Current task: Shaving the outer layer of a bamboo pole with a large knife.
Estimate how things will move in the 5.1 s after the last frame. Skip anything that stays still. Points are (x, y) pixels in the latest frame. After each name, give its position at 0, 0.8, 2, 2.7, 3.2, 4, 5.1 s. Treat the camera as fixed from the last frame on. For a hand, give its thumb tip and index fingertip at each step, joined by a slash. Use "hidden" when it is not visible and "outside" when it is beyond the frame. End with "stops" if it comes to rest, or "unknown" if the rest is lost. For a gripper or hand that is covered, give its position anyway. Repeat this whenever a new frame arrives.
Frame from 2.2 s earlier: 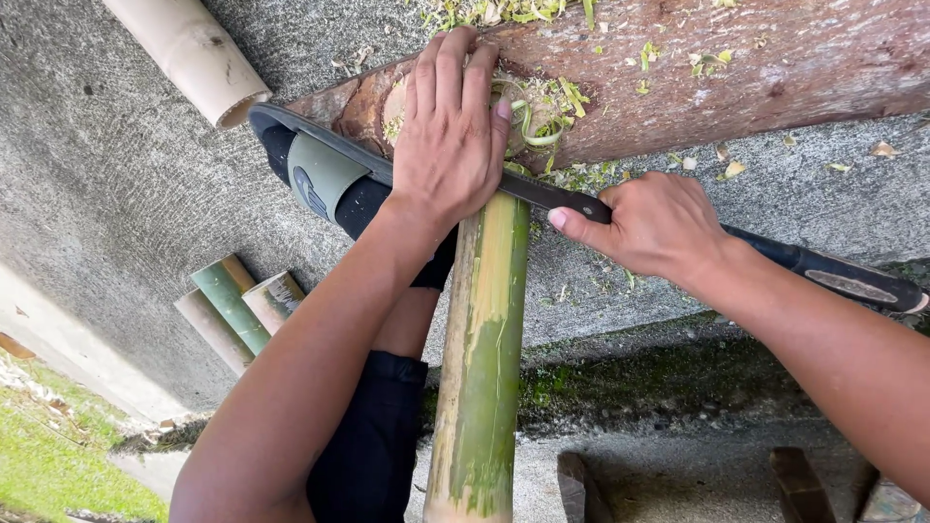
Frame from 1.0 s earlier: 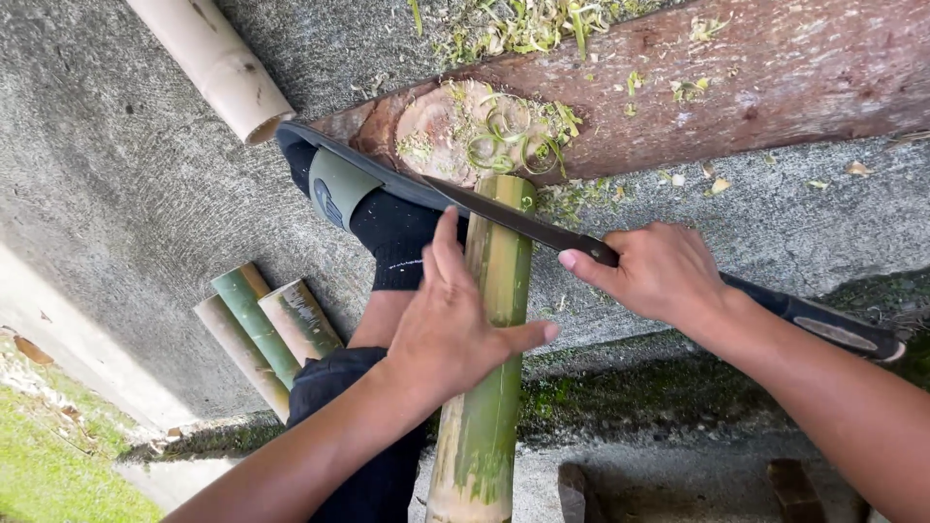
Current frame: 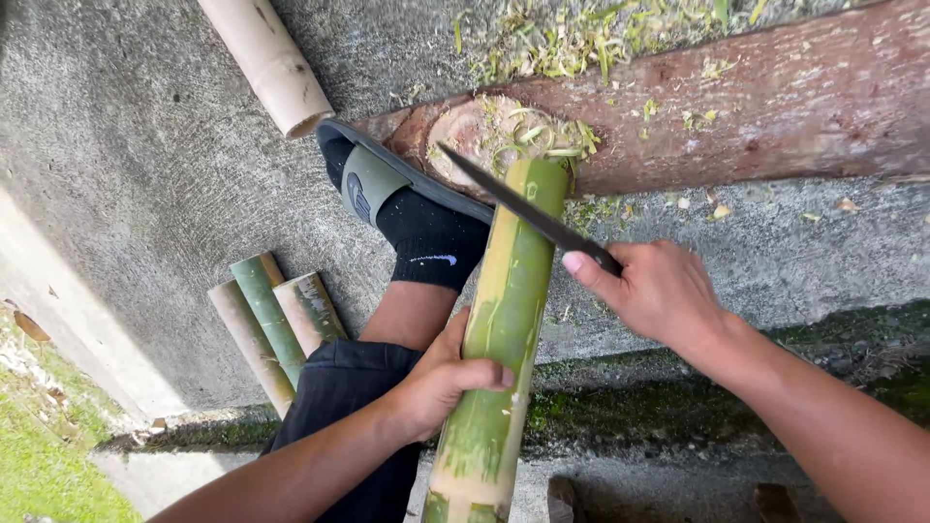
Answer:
large knife with long black handle: (618, 269) (643, 346) (641, 335) (636, 304) (671, 211) (713, 143) (635, 319)
long green partly shaved bamboo pole: (501, 349) (514, 363) (514, 363) (514, 363) (510, 375) (495, 388) (501, 357)
left hand: (504, 376)/(508, 319) (528, 270)/(503, 244) (527, 252)/(512, 211) (532, 267)/(515, 213) (546, 385)/(493, 323) (532, 351)/(486, 299) (520, 228)/(505, 191)
right hand: (570, 268)/(622, 300) (565, 363)/(641, 355) (564, 359)/(644, 350) (585, 317)/(635, 324) (618, 209)/(672, 237) (660, 134)/(694, 162) (560, 325)/(626, 329)

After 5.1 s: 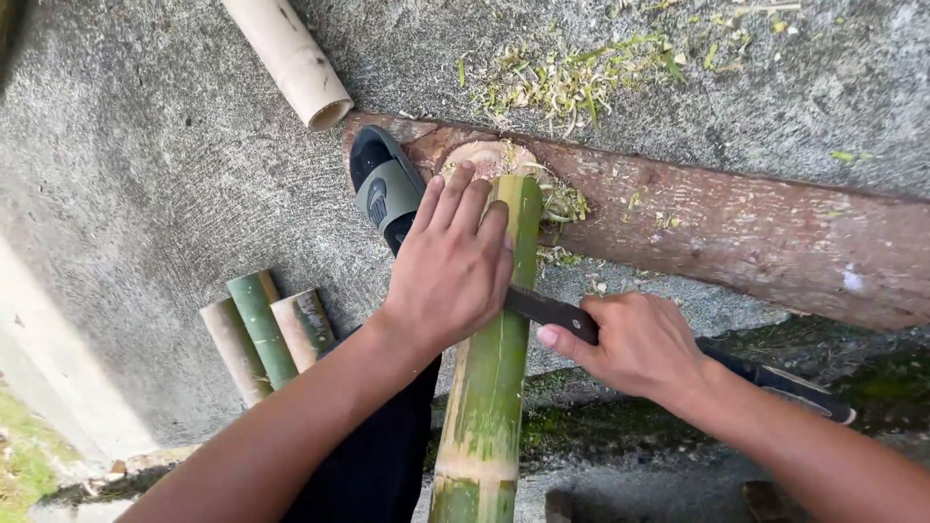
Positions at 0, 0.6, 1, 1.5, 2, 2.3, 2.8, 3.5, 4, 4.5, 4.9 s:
large knife with long black handle: (610, 331) (616, 326) (617, 313) (614, 301) (614, 286) (613, 279) (611, 273) (610, 279) (608, 263) (603, 244) (596, 230)
left hand: (508, 242)/(496, 208) (508, 234)/(499, 180) (500, 227)/(493, 173) (494, 217)/(487, 167) (494, 200)/(487, 154) (493, 192)/(484, 145) (494, 184)/(486, 138) (485, 204)/(473, 161) (494, 179)/(486, 141) (492, 153)/(486, 118) (494, 142)/(496, 104)
right hand: (541, 338)/(601, 345) (538, 333)/(606, 348) (538, 322)/(609, 332) (539, 312)/(615, 325) (537, 296)/(620, 313) (537, 288)/(617, 305) (534, 280)/(616, 298) (536, 292)/(616, 306) (534, 271)/(608, 290) (533, 247)/(613, 269) (532, 233)/(608, 255)

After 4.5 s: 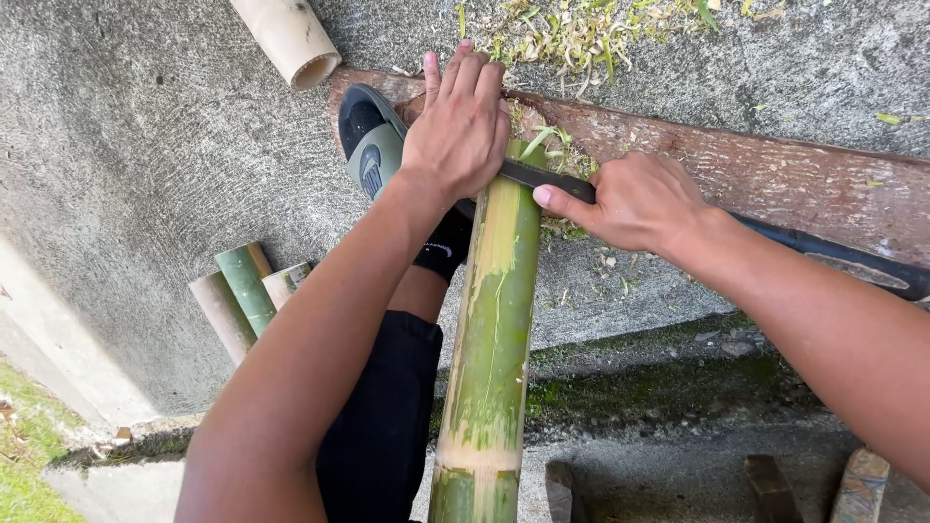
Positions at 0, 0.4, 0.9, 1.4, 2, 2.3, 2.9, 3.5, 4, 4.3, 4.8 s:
large knife with long black handle: (618, 200) (609, 187) (613, 178) (645, 293) (632, 274) (627, 259) (618, 228) (609, 194) (605, 194) (630, 309) (631, 297)
left hand: (499, 106)/(492, 68) (501, 94)/(502, 53) (497, 80)/(493, 39) (495, 232)/(510, 163) (516, 182)/(506, 127) (516, 162)/(505, 108) (521, 124)/(511, 73) (517, 90)/(511, 46) (514, 79)/(515, 35) (527, 213)/(525, 158) (521, 209)/(514, 147)
right hand: (543, 206)/(626, 228) (542, 192)/(621, 214) (541, 176)/(619, 209) (566, 307)/(634, 311) (558, 286)/(628, 304) (556, 268)/(625, 288) (551, 226)/(603, 250) (545, 190)/(610, 227) (541, 182)/(603, 227) (561, 309)/(615, 331) (556, 306)/(619, 330)

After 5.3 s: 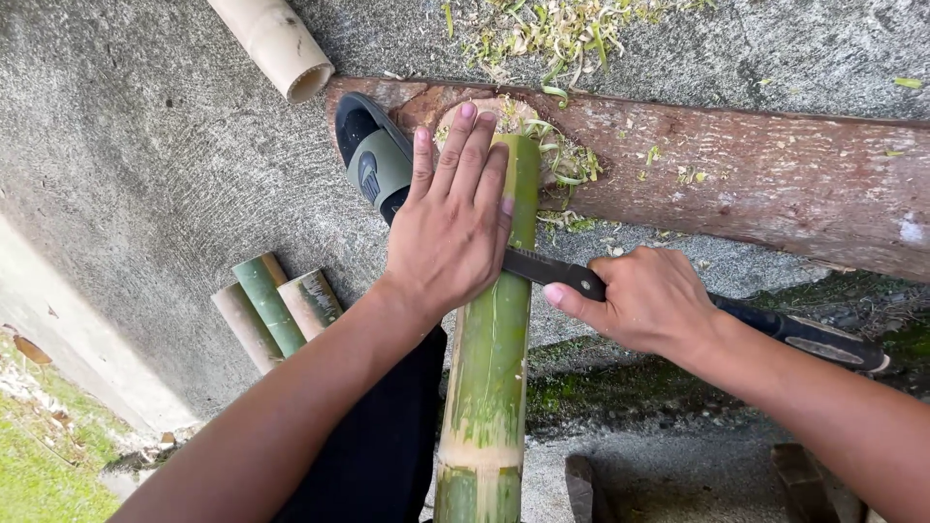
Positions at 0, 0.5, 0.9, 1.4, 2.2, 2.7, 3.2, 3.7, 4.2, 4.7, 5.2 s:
large knife with long black handle: (622, 291) (619, 271) (616, 254) (614, 234) (607, 216) (601, 203) (592, 186) (599, 200) (627, 325) (624, 313) (618, 271)
left hand: (508, 202)/(493, 140) (507, 182)/(491, 122) (505, 165)/(491, 106) (502, 142)/(489, 84) (500, 122)/(487, 71) (496, 101)/(484, 56) (496, 79)/(490, 39) (498, 92)/(498, 40) (484, 257)/(475, 196) (488, 238)/(477, 177) (488, 193)/(473, 135)
right hand: (550, 299)/(618, 316) (548, 278)/(615, 296) (547, 260)/(617, 281) (544, 239)/(614, 259) (538, 221)/(604, 245) (531, 205)/(603, 233) (523, 180)/(596, 220) (531, 196)/(595, 239) (543, 341)/(617, 344) (543, 331)/(618, 336) (540, 285)/(613, 294)

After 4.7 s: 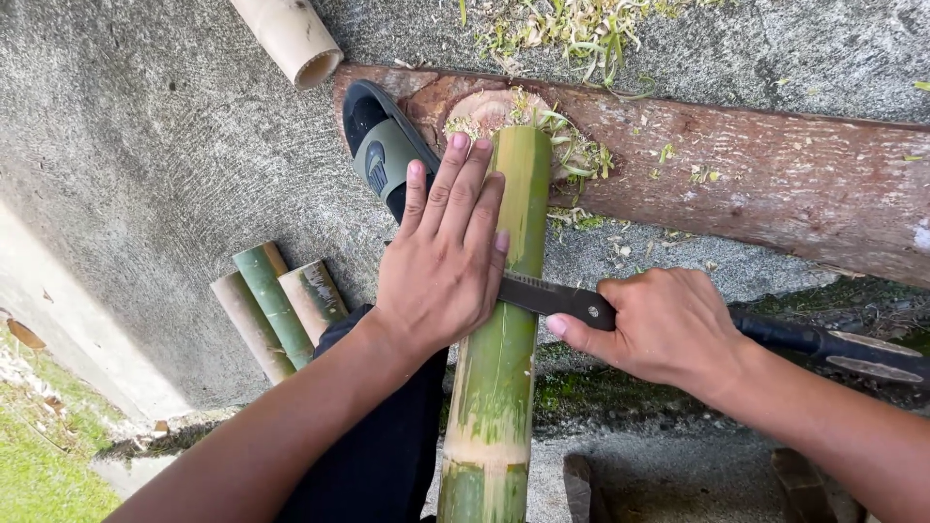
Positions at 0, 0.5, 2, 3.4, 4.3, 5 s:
large knife with long black handle: (636, 315) (631, 271) (645, 223) (639, 307) (639, 288) (638, 255)
left hand: (500, 236)/(490, 172) (500, 189)/(486, 129) (551, 201)/(527, 136) (512, 228)/(493, 190) (499, 216)/(476, 162) (499, 187)/(474, 140)
right hand: (553, 331)/(628, 337) (551, 284)/(623, 294) (598, 211)/(643, 261) (561, 323)/(642, 326) (558, 314)/(644, 311) (559, 284)/(652, 286)

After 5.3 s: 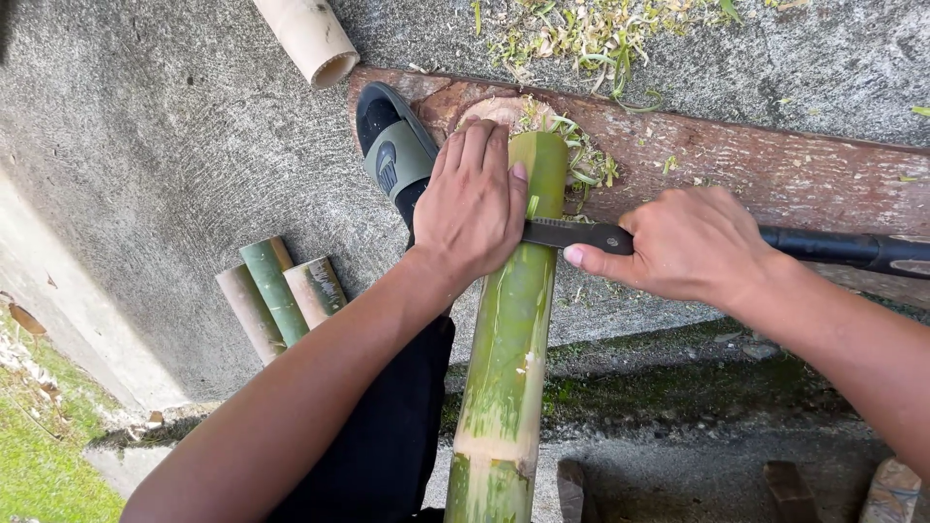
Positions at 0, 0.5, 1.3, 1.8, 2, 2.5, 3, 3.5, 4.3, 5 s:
large knife with long black handle: (651, 240) (651, 219) (648, 190) (644, 182) (642, 171) (642, 148) (653, 155) (643, 282) (642, 255) (638, 223)
left hand: (520, 168)/(499, 123) (519, 148)/(497, 109) (516, 123)/(499, 90) (515, 114)/(498, 86) (514, 103)/(497, 73) (517, 82)/(497, 53) (518, 88)/(495, 52) (498, 207)/(473, 155) (504, 181)/(477, 132) (500, 154)/(473, 110)
right hand: (573, 267)/(666, 276) (574, 247)/(662, 257) (571, 220)/(668, 224) (568, 212)/(663, 216) (569, 200)/(666, 203) (571, 178)/(666, 180) (574, 184)/(670, 193) (563, 305)/(657, 313) (564, 280)/(661, 289) (563, 252)/(653, 259)

